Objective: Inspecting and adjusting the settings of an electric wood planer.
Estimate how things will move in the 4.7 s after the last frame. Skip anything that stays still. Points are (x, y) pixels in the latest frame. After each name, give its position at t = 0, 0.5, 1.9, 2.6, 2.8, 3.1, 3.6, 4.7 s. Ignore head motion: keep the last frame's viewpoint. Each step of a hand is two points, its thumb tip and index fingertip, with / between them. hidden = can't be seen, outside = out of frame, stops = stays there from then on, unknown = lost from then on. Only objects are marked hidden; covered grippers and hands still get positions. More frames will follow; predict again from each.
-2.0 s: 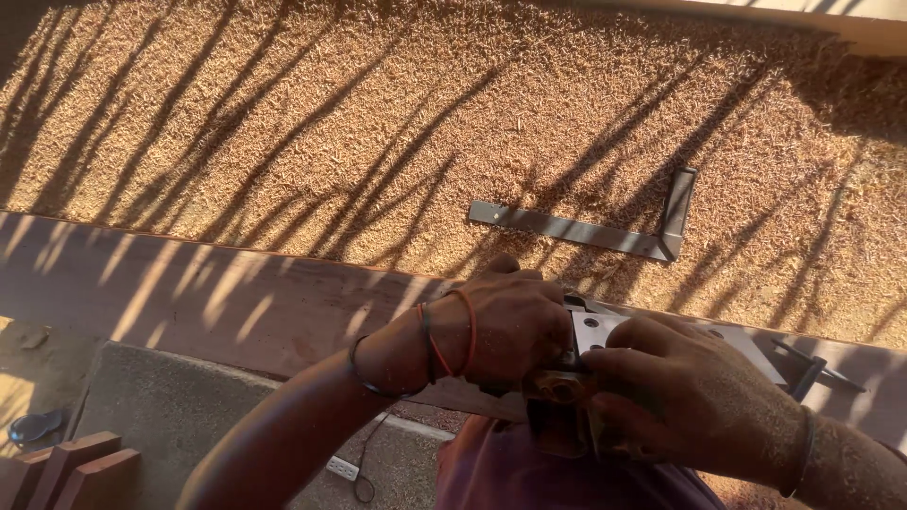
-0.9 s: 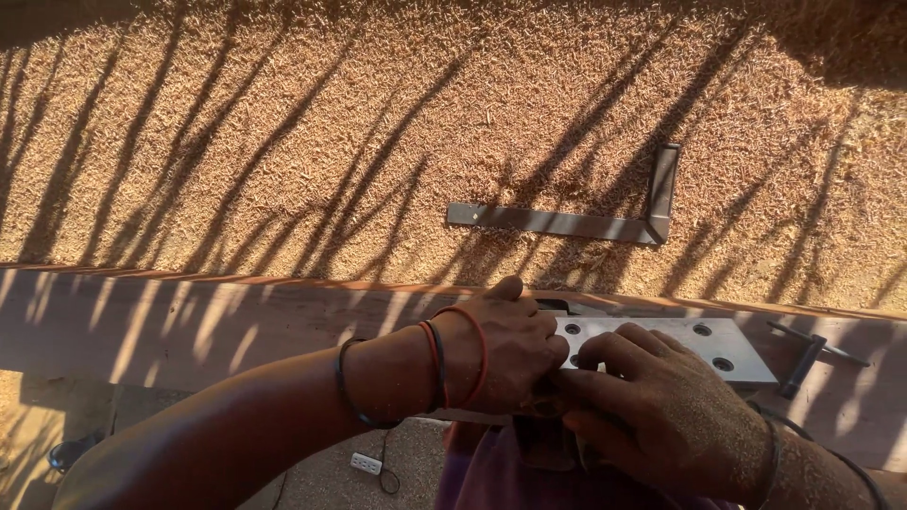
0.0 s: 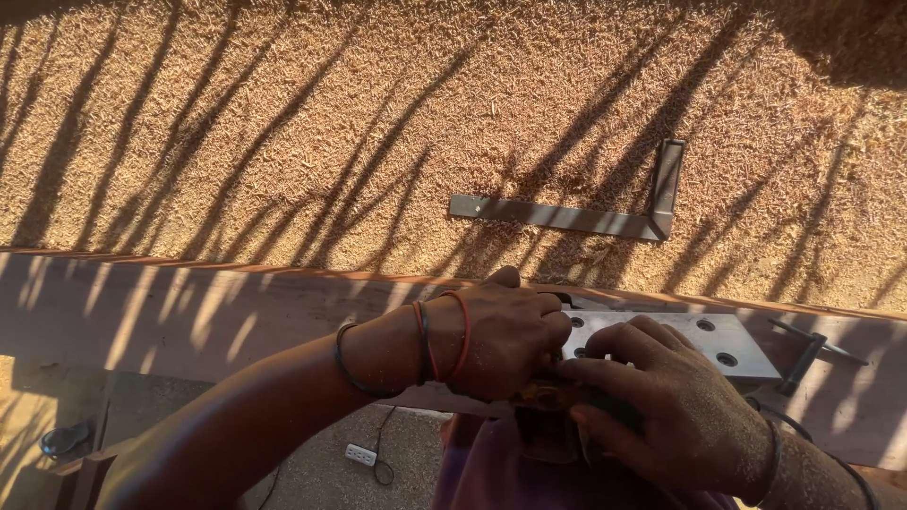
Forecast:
left hand: (540, 397)/(541, 355) (540, 399)/(540, 353) (544, 343)/(547, 331) (549, 335)/(548, 324) (561, 327)/(569, 311) (563, 316)/(567, 299) (557, 321)/(550, 312) (566, 333)/(543, 318)
right hand: (581, 420)/(556, 370) (580, 420)/(550, 367) (586, 380)/(583, 350) (588, 361)/(591, 342) (591, 357)/(588, 333) (592, 356)/(590, 331) (585, 349)/(581, 327) (586, 379)/(586, 340)

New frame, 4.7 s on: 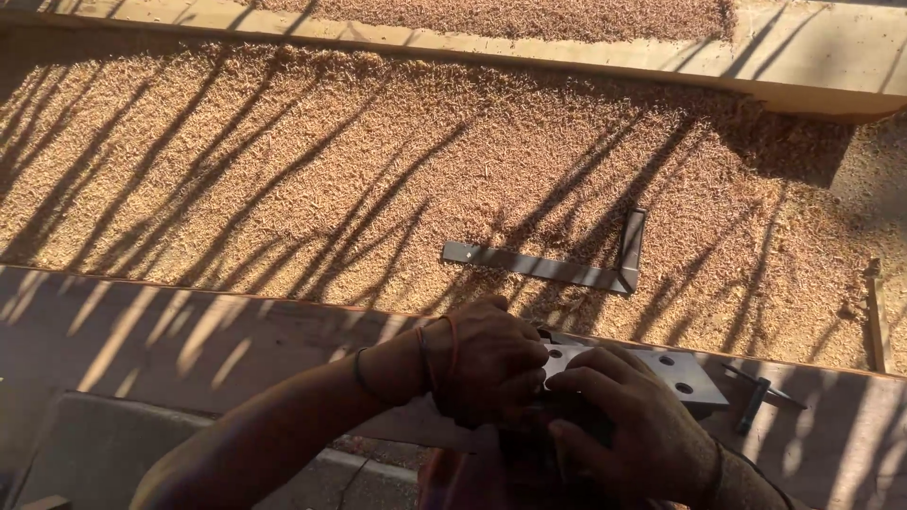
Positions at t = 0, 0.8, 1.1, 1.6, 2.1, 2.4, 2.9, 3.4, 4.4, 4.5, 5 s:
left hand: (538, 388)/(515, 376) (542, 381)/(529, 366) (529, 396)/(521, 380) (541, 382)/(537, 363) (538, 385)/(528, 369) (533, 389)/(535, 374) (531, 371)/(544, 351) (521, 366)/(540, 347) (525, 368)/(535, 355) (525, 368)/(530, 355) (426, 266)/(422, 257)
right hand: (558, 430)/(557, 393) (560, 426)/(558, 387) (560, 423)/(560, 382) (560, 428)/(561, 384) (556, 424)/(560, 399) (557, 415)/(554, 395) (557, 403)/(550, 382) (559, 397)/(553, 379) (556, 399)/(539, 380) (555, 400)/(539, 379) (572, 430)/(556, 379)

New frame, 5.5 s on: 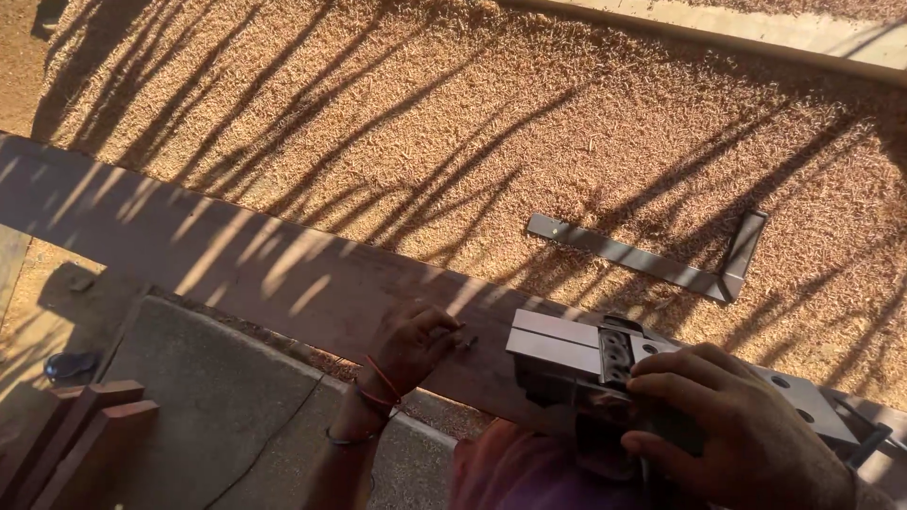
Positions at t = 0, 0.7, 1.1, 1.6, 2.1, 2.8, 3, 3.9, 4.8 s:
curved metal blade clamp with three holes: (615, 357) (608, 366) (607, 364) (631, 331) (731, 335) (499, 296) (378, 292) (393, 325) (393, 325)
left hand: (461, 337)/(452, 328) (543, 343)/(540, 313) (529, 336)/(525, 311) (527, 340)/(526, 316) (529, 335)/(525, 316) (383, 325)/(379, 314) (316, 376)/(313, 368) (532, 377)/(531, 359) (598, 407)/(594, 390)
right hand: (641, 448)/(633, 387) (619, 400)/(625, 387) (612, 395)/(619, 386) (666, 353)/(660, 337) (791, 348)/(774, 334) (510, 313)/(511, 305) (383, 322)/(393, 309) (646, 377)/(642, 358) (696, 418)/(696, 383)

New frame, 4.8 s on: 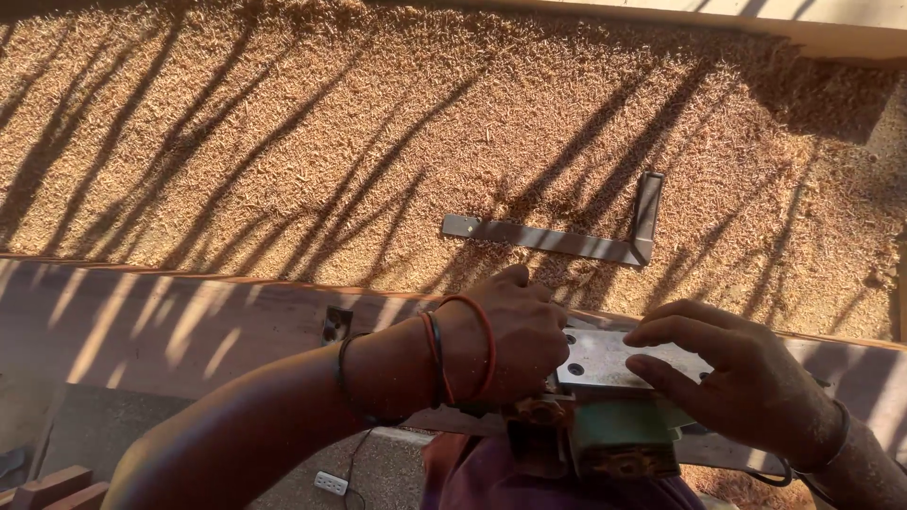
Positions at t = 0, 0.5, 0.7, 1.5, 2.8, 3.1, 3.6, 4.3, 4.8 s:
planer blade with slotted bracket: hidden hidden hidden hidden hidden (535, 343) (536, 338) (297, 286) (284, 338)
left hand: (534, 386)/(530, 367) (538, 394)/(527, 386) (538, 393)/(527, 386) (533, 382)/(525, 373) (531, 400)/(518, 393) (540, 392)/(524, 389) (538, 410)/(530, 397) (257, 297)/(250, 299) (234, 361)/(229, 357)
right hand: (632, 372)/(629, 335) (618, 376)/(613, 340) (619, 377)/(609, 342) (544, 405)/(540, 376) (590, 377)/(596, 357) (579, 380)/(587, 354) (582, 390)/(580, 367) (572, 387)/(580, 362) (567, 381)/(577, 349)

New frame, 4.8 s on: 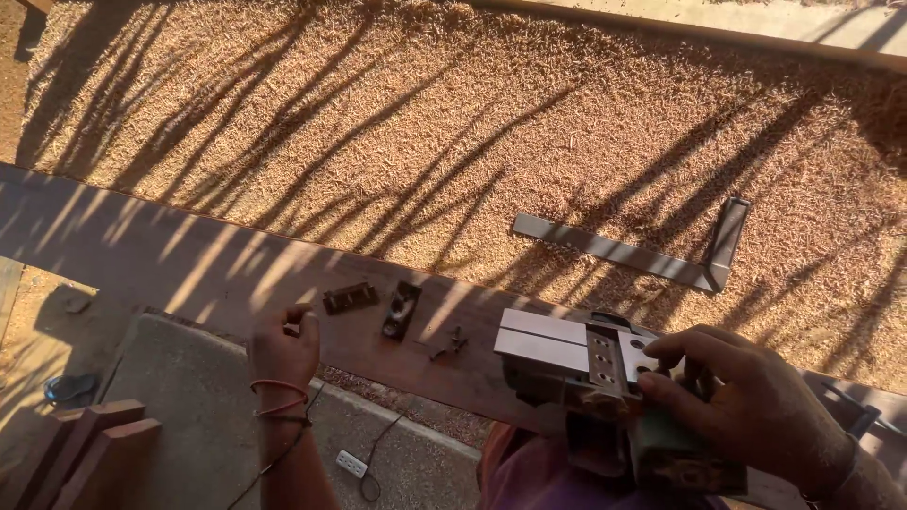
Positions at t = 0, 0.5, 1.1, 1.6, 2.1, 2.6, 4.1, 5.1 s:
green electric planer with metal sole: (645, 395) (645, 395) (666, 379) (677, 381) (671, 374) (672, 371) (682, 372) (682, 372)
left hand: (310, 314)/(305, 309) (357, 284)/(337, 262) (585, 379)/(589, 325) (600, 351)/(610, 333) (610, 391)/(633, 371) (615, 391)/(614, 370) (581, 382)/(595, 342) (591, 340)/(577, 313)
right hand: (641, 384)/(652, 356) (712, 376)/(725, 350) (757, 376)/(771, 369) (793, 394)/(792, 381) (771, 375)/(777, 366) (770, 368)/(770, 352) (869, 421)/(897, 418) (856, 402)/(870, 391)

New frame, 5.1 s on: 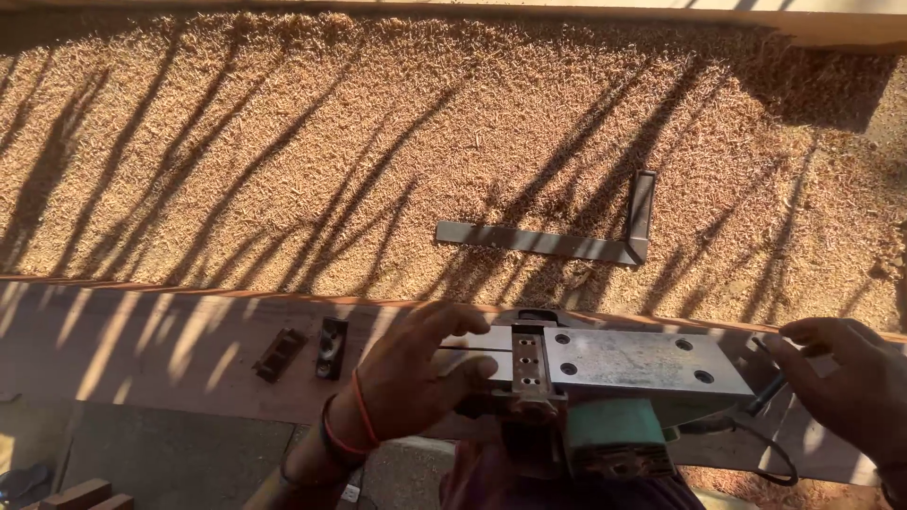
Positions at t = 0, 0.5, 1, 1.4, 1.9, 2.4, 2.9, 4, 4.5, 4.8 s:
T-handle socket wrench: (775, 380) (775, 380) (775, 380) (775, 380) (783, 367) (844, 278) (560, 298) (546, 308) (529, 290) (520, 317)
left hand: (492, 363)/(483, 330) (555, 324)/(501, 321) (542, 313)/(516, 307) (556, 315)/(513, 317) (546, 312)/(522, 310) (552, 280)/(520, 243) (557, 422)/(566, 390) (561, 423)/(566, 395) (561, 424)/(560, 411) (555, 426)/(555, 409)
right hand: (772, 349)/(784, 335) (790, 350)/(811, 348) (807, 373)/(828, 382) (798, 377)/(825, 384) (792, 377)/(813, 376) (901, 307)/(896, 298) (579, 289)/(591, 278) (561, 313)/(573, 302) (542, 312)/(574, 299) (543, 339)/(579, 323)

